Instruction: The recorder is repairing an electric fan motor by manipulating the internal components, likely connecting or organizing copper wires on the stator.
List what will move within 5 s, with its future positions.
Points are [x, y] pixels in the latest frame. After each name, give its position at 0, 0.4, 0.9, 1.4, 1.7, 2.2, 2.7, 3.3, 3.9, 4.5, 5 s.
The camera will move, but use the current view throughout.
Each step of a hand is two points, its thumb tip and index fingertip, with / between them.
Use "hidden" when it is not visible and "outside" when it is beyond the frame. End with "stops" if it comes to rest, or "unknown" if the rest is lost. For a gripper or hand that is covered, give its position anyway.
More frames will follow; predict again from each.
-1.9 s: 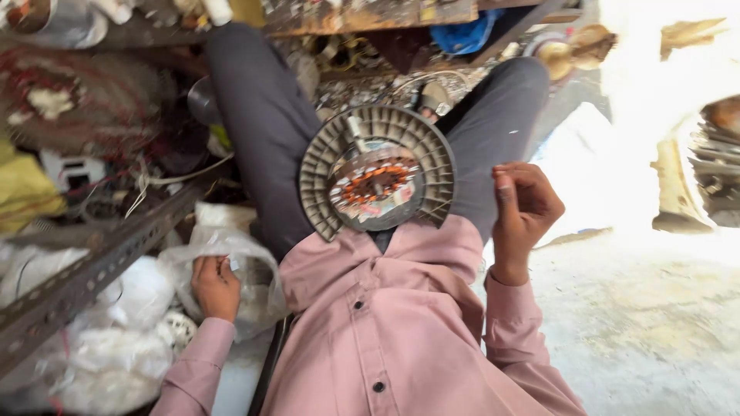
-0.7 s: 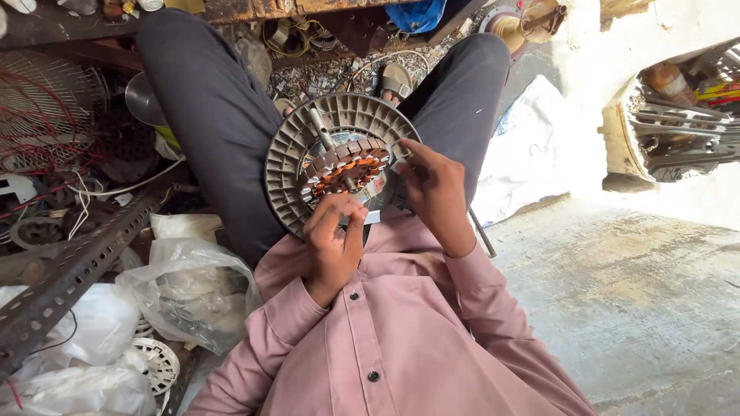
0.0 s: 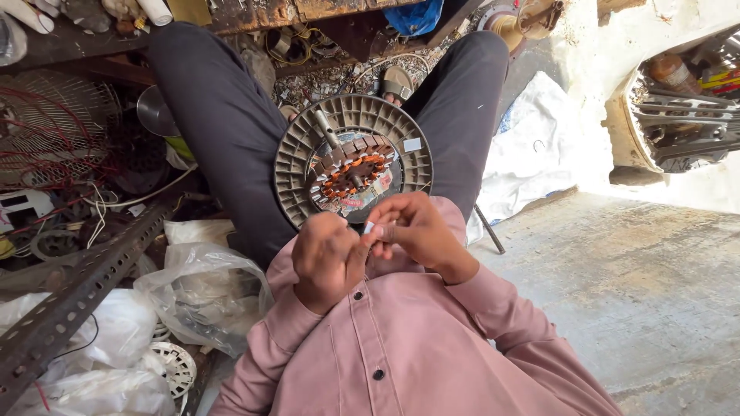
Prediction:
copper-wound fan stator with shaft: [353, 169] [353, 169] [353, 169] [353, 169] [345, 140] [338, 133] [342, 143] [344, 164] [351, 173] [355, 171] [352, 161]
small white insulation paper piece: [369, 229] [364, 226] [366, 205] [368, 183] [365, 168] [360, 146] [350, 143] [356, 172] [363, 174] [363, 171] hidden
left hand: [376, 238]/[366, 235] [356, 225]/[354, 222] [355, 234]/[353, 231] [339, 178]/[341, 169] [334, 143]/[327, 117] [354, 148]/[307, 108] [347, 165]/[310, 150] [362, 191]/[314, 164] [359, 194]/[329, 187] [350, 189]/[321, 161] [335, 166]/[322, 149]
right hand: [376, 235]/[366, 231] [371, 229]/[381, 231] [375, 229]/[377, 237] [366, 200]/[376, 190] [359, 159]/[373, 153] [362, 151]/[367, 138] [356, 150]/[362, 136] [369, 182]/[375, 163] [376, 180]/[383, 166] [373, 188]/[385, 166] [370, 154]/[369, 131]

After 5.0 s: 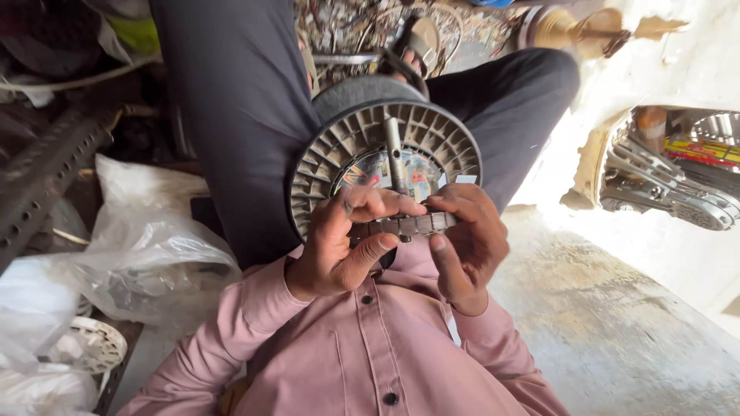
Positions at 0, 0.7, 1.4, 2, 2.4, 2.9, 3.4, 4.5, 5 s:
copper-wound fan stator with shaft: [404, 222] [342, 226] [393, 222] [393, 222] [393, 222] [391, 215] [387, 214] [389, 227] [386, 234]
small white insulation paper piece: [466, 179] [397, 184] hidden hidden [368, 259] hidden hidden [403, 246] hidden
left hand: [392, 239]/[380, 208] [320, 235]/[270, 206] [367, 311]/[352, 304] [370, 303]/[365, 302] [358, 282]/[354, 286] [357, 237]/[382, 192] [390, 236]/[362, 188] [391, 256]/[342, 256] [383, 261]/[344, 208]
right hand: [437, 237]/[441, 200] [449, 221]/[465, 179] [467, 259]/[472, 258] [377, 296]/[367, 303] [367, 315]/[378, 305] [393, 235]/[416, 234] [401, 227]/[425, 229] [400, 251]/[426, 232] [402, 249]/[425, 232]

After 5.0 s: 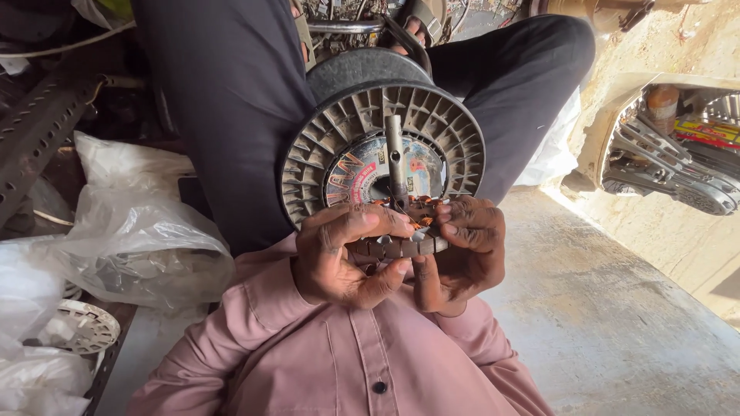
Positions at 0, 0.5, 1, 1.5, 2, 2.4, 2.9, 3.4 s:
copper-wound fan stator with shaft: [405, 233] [401, 222] [402, 226] [396, 217] stops
small white insulation paper piece: hidden [536, 179] [528, 188] [405, 283] [379, 291] [389, 276] [387, 298] hidden
left hand: [404, 262]/[371, 212] [391, 242]/[368, 177] [366, 247]/[344, 202] [400, 303]/[397, 294] [369, 314]/[369, 305] [383, 289]/[375, 289] [381, 289]/[374, 299] [213, 232]/[205, 224]
right hand: [421, 250]/[445, 233] [469, 183]/[472, 164] [455, 211]/[456, 192] [413, 278]/[415, 273] [382, 280]/[378, 273] [397, 279]/[397, 287] [386, 309]/[391, 294] [411, 230]/[429, 238]

